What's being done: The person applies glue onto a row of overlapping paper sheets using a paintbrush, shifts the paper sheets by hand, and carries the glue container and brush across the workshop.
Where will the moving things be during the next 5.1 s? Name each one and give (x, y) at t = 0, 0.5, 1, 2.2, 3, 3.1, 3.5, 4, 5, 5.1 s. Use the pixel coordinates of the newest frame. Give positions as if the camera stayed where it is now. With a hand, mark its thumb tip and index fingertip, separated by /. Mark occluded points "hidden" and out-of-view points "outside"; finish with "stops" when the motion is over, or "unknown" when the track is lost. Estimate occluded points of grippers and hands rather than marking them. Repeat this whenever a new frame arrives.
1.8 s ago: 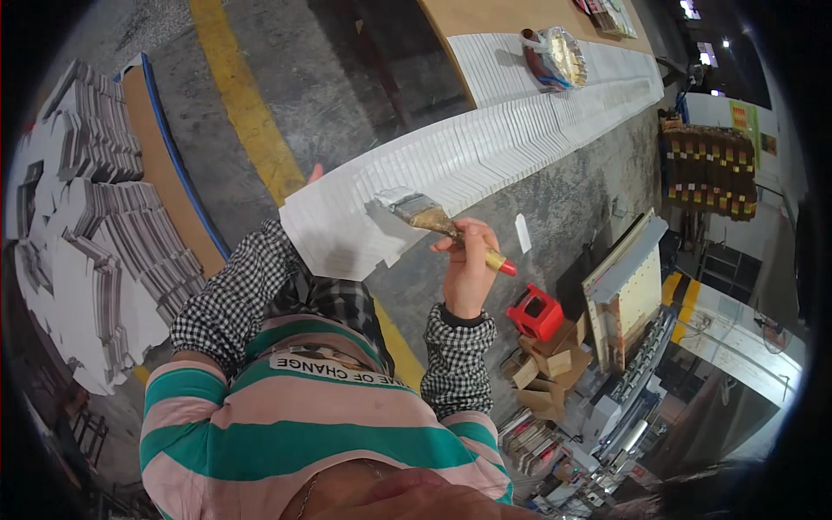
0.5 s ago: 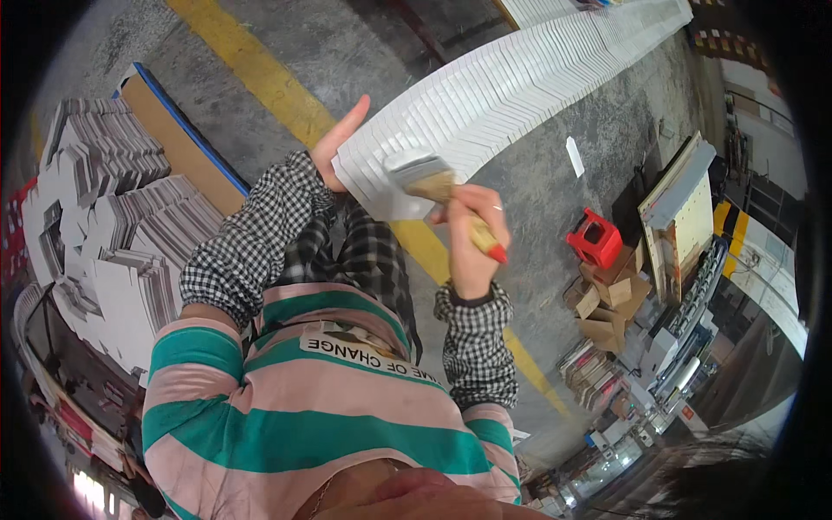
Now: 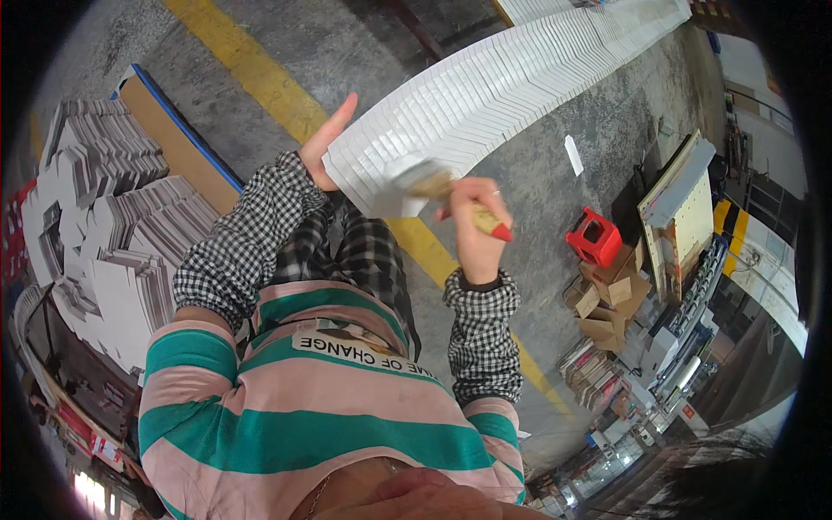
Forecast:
paintbrush with red-tipped handle: (446, 192) (464, 170) (400, 246) (412, 247) (449, 191) (464, 146) (443, 172) (455, 135) (429, 182) (421, 176)
row of overlapping white paper sheets: (501, 86) (502, 85) (499, 87) (498, 91) (502, 84) (505, 80) (514, 75) (513, 68) stops
right hand: (462, 200)/(459, 202) (482, 180)/(480, 182) (413, 247)/(413, 244) (429, 253)/(425, 251) (467, 191)/(460, 187) (485, 157)/(479, 153) (464, 167)/(450, 169) (475, 144)/(470, 140) (449, 182)/(446, 176) (443, 183)/(436, 181)

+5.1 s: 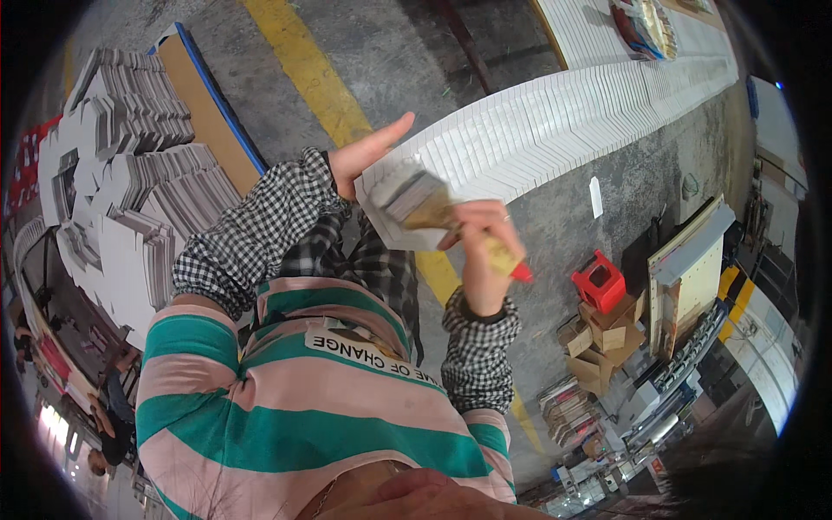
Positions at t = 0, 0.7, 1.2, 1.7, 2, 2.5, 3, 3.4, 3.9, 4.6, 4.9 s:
paintbrush with red-tipped handle: (449, 218) (426, 248) (445, 249) (437, 235) (436, 240) (438, 249) (506, 230) (533, 164) (483, 193) (489, 284) (551, 296)
row of overlapping white paper sheets: (556, 121) (560, 120) (561, 121) (557, 120) (556, 120) (553, 119) (556, 116) (563, 112) (560, 112) (552, 114) (631, 100)
left hand: (408, 114)/(442, 159) (417, 118)/(448, 160) (420, 119)/(451, 162) (417, 116)/(449, 155) (417, 119)/(451, 156) (412, 117)/(446, 157) (402, 115)/(441, 158) (400, 112)/(439, 157) (400, 113)/(442, 156) (378, 115)/(417, 158) (312, 114)/(322, 142)
right hand: (468, 230)/(461, 227) (450, 256)/(441, 249) (458, 254)/(447, 249) (465, 231)/(457, 232) (444, 250)/(442, 250) (436, 256)/(441, 256) (508, 248)/(522, 232) (539, 168)/(531, 160) (505, 197)/(487, 191) (510, 306)/(493, 294) (581, 313)/(562, 299)

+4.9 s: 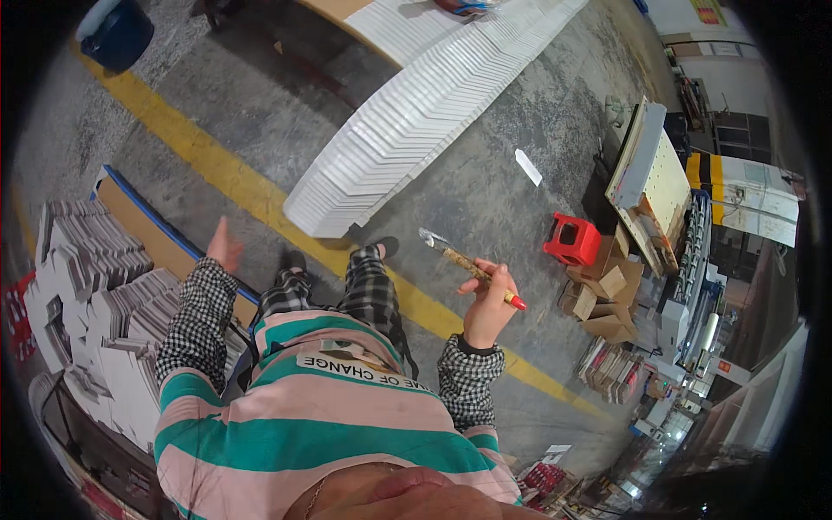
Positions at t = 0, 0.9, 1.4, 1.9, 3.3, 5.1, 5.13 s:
paintbrush with red-tipped handle: (469, 266) (485, 161) (404, 165) (522, 85) (550, 46) outside outside
plastic-lined glue pot with handle: (468, 5) (468, 5) (468, 5) (468, 5) outside (400, 495) (400, 497)
left hand: (225, 210)/(246, 229) (301, 124)/(298, 128) (245, 146)/(247, 146) (376, 17)/(361, 18) (380, 31)/(358, 25) (401, 493)/(404, 492) (401, 496)/(405, 495)
right hand: (506, 268)/(484, 264) (493, 174)/(490, 162) (409, 181)/(407, 172) (550, 77)/(530, 81) (584, 64)/(565, 66) outside outside

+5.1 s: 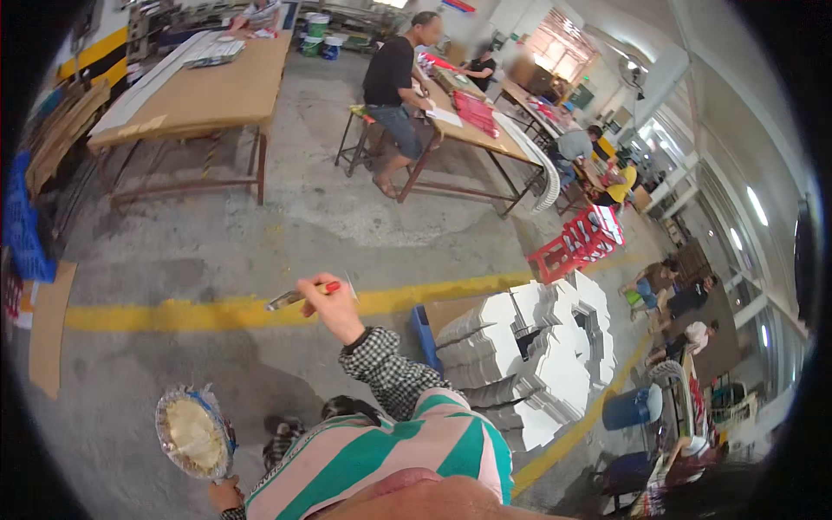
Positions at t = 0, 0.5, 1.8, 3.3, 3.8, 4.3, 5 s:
paintbrush with red-tipped handle: (303, 295) (191, 184) (92, 102) (93, 95) (108, 90) (129, 85) (130, 91)
plastic-lined glue pot with handle: (195, 434) (110, 323) (47, 188) (125, 90) stops
left hand: (234, 477)/(226, 477) (128, 358)/(126, 359) (47, 195)/(46, 199) (131, 86)/(134, 88) (134, 89)/(138, 90) (145, 79)/(146, 80) (134, 86)/(134, 92)
right hand: (304, 283)/(304, 290) (189, 176)/(193, 183) (100, 92)/(98, 99) (87, 85)/(91, 89) (104, 85)/(106, 87) (130, 83)/(131, 83) (146, 74)/(148, 74)

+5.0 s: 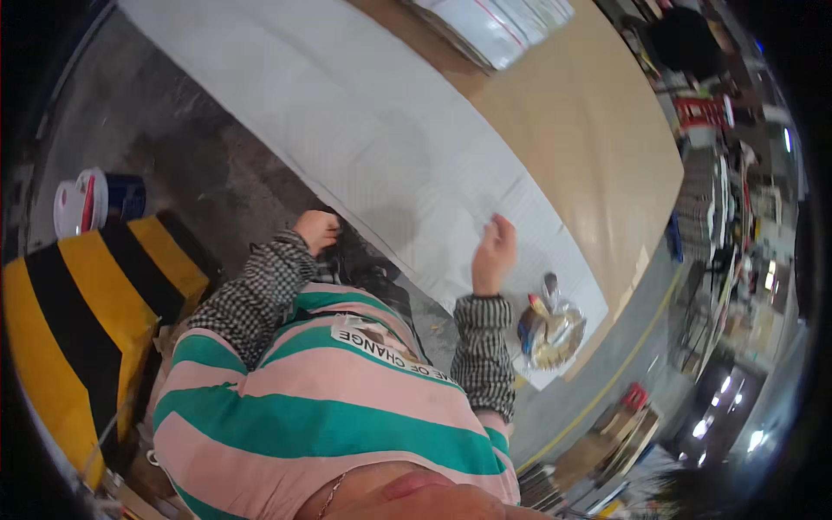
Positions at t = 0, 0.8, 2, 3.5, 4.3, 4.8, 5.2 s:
paintbrush with red-tipped handle: (542, 316) (542, 316) (542, 316) (551, 356) (554, 362) (515, 412) (449, 416)
left hand: (336, 220)/(335, 221) (348, 230)/(326, 236) (248, 179)/(246, 185) (430, 216)/(435, 209) (434, 229)/(437, 227) (446, 319)/(467, 305) (446, 332)/(480, 317)
right hand: (495, 227)/(499, 219) (372, 133)/(386, 134) (376, 97)/(381, 100) (565, 362)/(560, 363) (575, 383)/(567, 378) (520, 443)/(521, 434) (457, 439)/(457, 432)

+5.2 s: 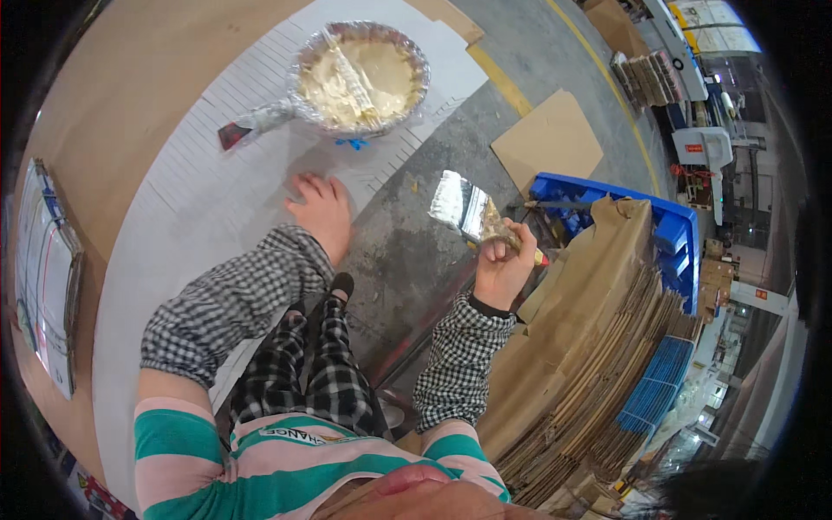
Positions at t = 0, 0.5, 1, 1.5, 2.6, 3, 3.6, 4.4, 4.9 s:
paintbrush with red-tipped handle: (491, 227) (464, 211) (446, 194) (454, 186) (467, 176) (463, 169) (411, 218) (401, 240) (393, 244)
left hand: (351, 229)/(326, 180) (324, 214)/(319, 179) (324, 207)/(324, 183) (320, 210)/(322, 185) (321, 213)/(320, 182) (322, 211)/(320, 181) (319, 205)/(324, 188) (326, 199)/(325, 196) (332, 198)/(329, 196)
right hand: (529, 227)/(515, 226) (506, 208)/(492, 211) (479, 189)/(469, 195) (476, 179)/(468, 185) (500, 152)/(491, 159) (488, 158)/(480, 166) (428, 206)/(425, 213) (410, 230)/(409, 236) (399, 243)/(398, 250)

